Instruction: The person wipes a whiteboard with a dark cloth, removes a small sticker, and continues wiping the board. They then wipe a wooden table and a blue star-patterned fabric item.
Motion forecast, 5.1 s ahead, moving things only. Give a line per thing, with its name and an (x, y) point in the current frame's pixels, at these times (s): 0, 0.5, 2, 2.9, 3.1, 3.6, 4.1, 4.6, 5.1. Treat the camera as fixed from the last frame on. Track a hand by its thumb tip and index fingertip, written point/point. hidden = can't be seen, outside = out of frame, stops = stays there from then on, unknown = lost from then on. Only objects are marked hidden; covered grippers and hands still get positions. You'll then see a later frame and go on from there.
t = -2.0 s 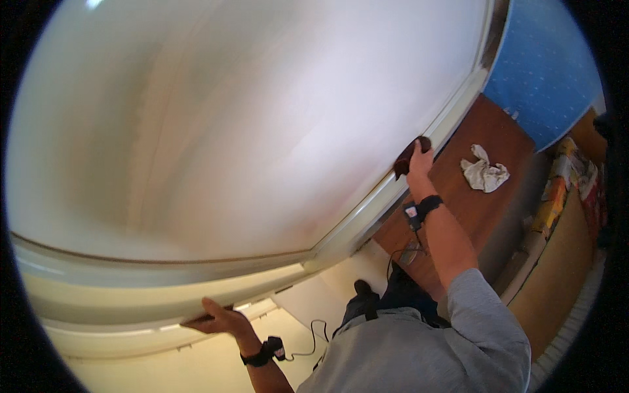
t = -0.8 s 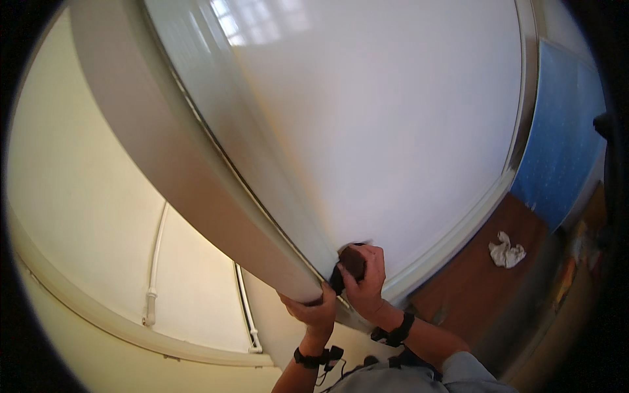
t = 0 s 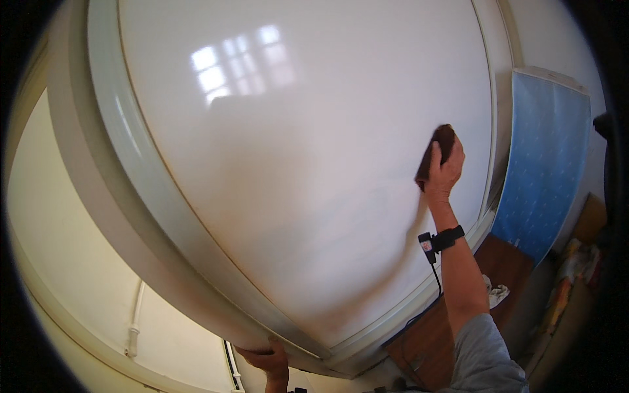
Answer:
dark brown cloth: (435, 154) (445, 159) outside (486, 58) (488, 96) (466, 123) outside (461, 139) (429, 225)
left hand: (271, 340)/(231, 335) (265, 345)/(226, 343) (346, 330)/(307, 327) (334, 299)/(295, 304) (322, 277)/(280, 282) (265, 266)/(215, 260) (206, 254)/(160, 247) (174, 242)/(138, 243) (160, 242)/(128, 243)
right hand: (435, 145)/(451, 133) (449, 150)/(456, 142) outside (485, 46)/(489, 41) (489, 86)/(493, 83) (467, 113)/(474, 107) outside (462, 131)/(473, 129) (432, 220)/(444, 212)

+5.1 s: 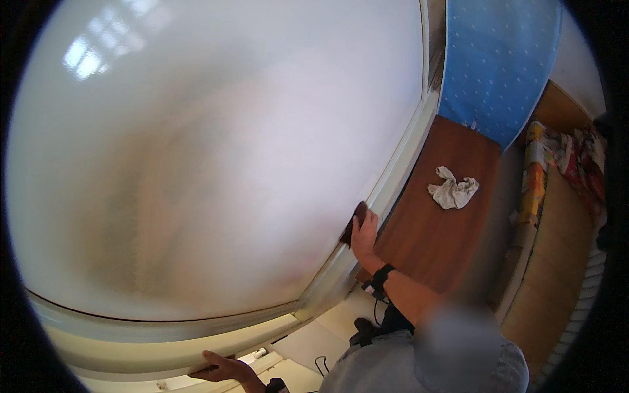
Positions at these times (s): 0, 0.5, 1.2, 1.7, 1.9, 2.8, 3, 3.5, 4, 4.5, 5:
dark brown cloth: (354, 222) (369, 212) (350, 252) (371, 216) (341, 263) (298, 325) (304, 318) (381, 218) (384, 194) (382, 196) (343, 264)
left hand: (202, 352)/(185, 361) (200, 355)/(189, 363) (201, 356)/(189, 366) (200, 359)/(188, 370) (201, 359)/(189, 369) (200, 356)/(185, 364) (199, 356)/(184, 365) (196, 356)/(182, 364) (190, 362)/(179, 370) (186, 365)/(177, 371) (190, 357)/(179, 365)
right hand: (355, 217)/(365, 205) (369, 201)/(377, 194) (351, 240)/(359, 233) (369, 220)/(374, 211) (343, 267)/(344, 259) (305, 327)/(298, 320) (311, 323)/(303, 314) (386, 203)/(390, 200) (389, 195)/(390, 178) (386, 197)/(387, 184) (348, 255)/(351, 245)

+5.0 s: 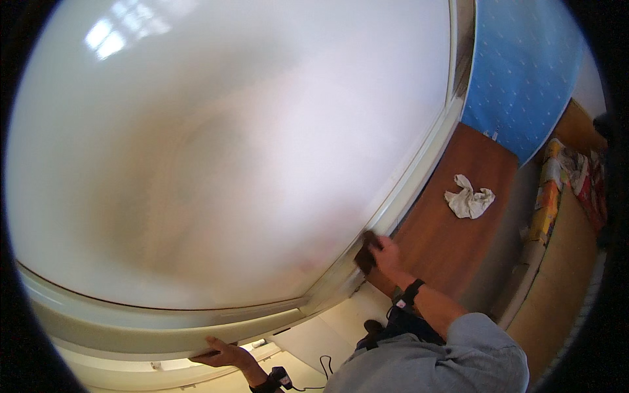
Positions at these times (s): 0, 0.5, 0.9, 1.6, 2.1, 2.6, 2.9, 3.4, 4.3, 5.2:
dark brown cloth: (368, 252) (402, 145) (348, 39) hidden hidden outside (387, 82) (290, 18) hidden (465, 92)
left hand: (202, 336)/(187, 345) (212, 333)/(190, 342) (224, 326)/(199, 335) (226, 315)/(188, 321) (224, 314)/(188, 320) (218, 316)/(192, 324) (208, 318)/(185, 328) (217, 323)/(189, 329) (264, 347)/(228, 357) (337, 299)/(291, 326)
right hand: (374, 243)/(377, 234) (409, 131)/(410, 127) (345, 22)/(359, 4) unknown

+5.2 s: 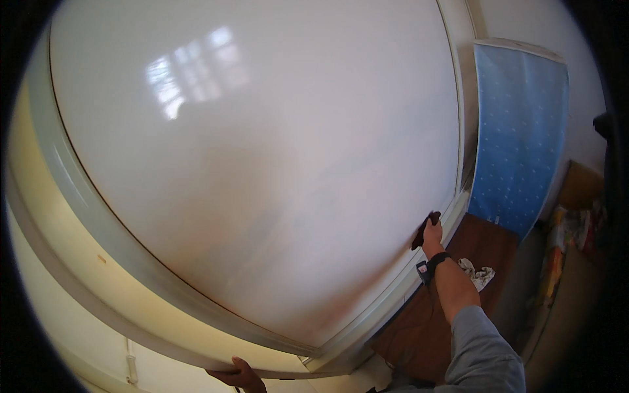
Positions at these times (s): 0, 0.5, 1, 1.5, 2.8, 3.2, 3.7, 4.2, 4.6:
dark brown cloth: (426, 229) (419, 130) (226, 6) (433, 80) (430, 40) (395, 13) (388, 54) (421, 20) (422, 83)
left hand: (235, 356)/(204, 357) (248, 362)/(215, 363) (240, 358)/(210, 363) (222, 357)/(197, 360) (247, 360)/(223, 368) (293, 340)/(260, 349) (366, 299)/(335, 309) (395, 280)/(370, 287) (415, 244)/(392, 243)
right hand: (430, 212)/(432, 211) (413, 134)/(424, 118) (243, 32)/outside (426, 81)/(433, 74) (429, 46)/(433, 38) (391, 26)/(396, 4) (390, 75)/(383, 51) (419, 38)/(420, 10) (425, 97)/(422, 77)

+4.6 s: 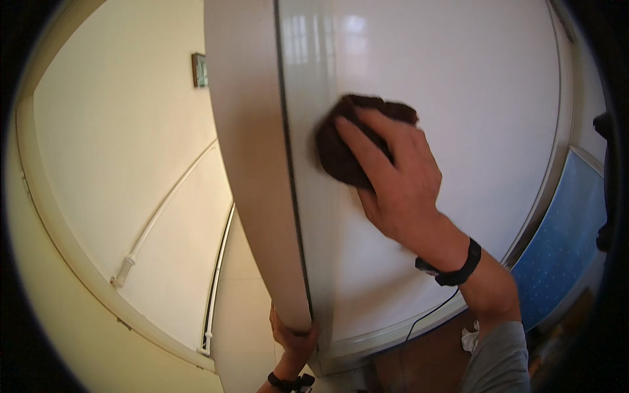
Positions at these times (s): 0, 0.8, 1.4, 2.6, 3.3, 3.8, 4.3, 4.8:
dark brown cloth: (358, 138) (307, 286) (310, 344) outside outside outside (499, 382) (505, 351)
left hand: (315, 321)/(280, 303) (295, 324)/(259, 307) (274, 318)/(237, 303) (235, 284)/(207, 273) (230, 302)/(206, 288) outside (502, 382)/(497, 375) (510, 344)/(505, 341)
right hand: (367, 163)/(347, 126) (301, 298)/(292, 287) (311, 353)/(309, 341) outside outside outside (504, 385)/(507, 376) (565, 317)/(572, 306)

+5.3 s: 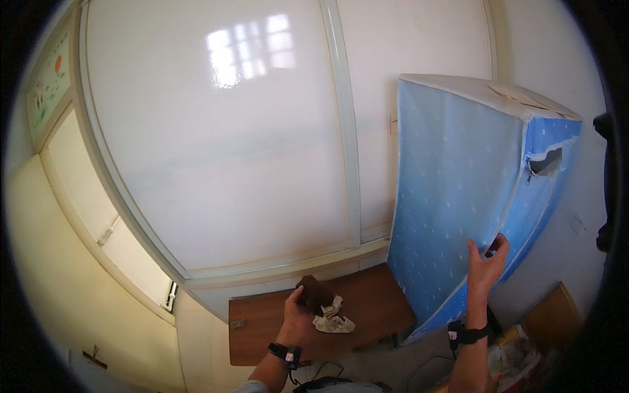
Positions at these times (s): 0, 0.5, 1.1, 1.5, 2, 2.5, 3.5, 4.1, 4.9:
dark brown cloth: (314, 294) (213, 198) (226, 104) (312, 85) (188, 87) (291, 43) (299, 41) (343, 164) (336, 165)
left hand: (301, 286)/(312, 281) (200, 194)/(203, 185) (234, 103)/(221, 98) (316, 99)/(321, 86) (204, 82)/(192, 77) (296, 59)/(300, 46) (312, 55)/(308, 41) (345, 179)/(350, 170) (337, 179)/(342, 169)
right hand: (472, 242)/(495, 234) (474, 237)/(492, 235) (479, 247)/(492, 244) (485, 248)/(493, 247) (481, 254)/(489, 253) (485, 251)/(492, 249) (482, 256)/(491, 255) (480, 253)/(491, 251) (490, 262)/(497, 259)

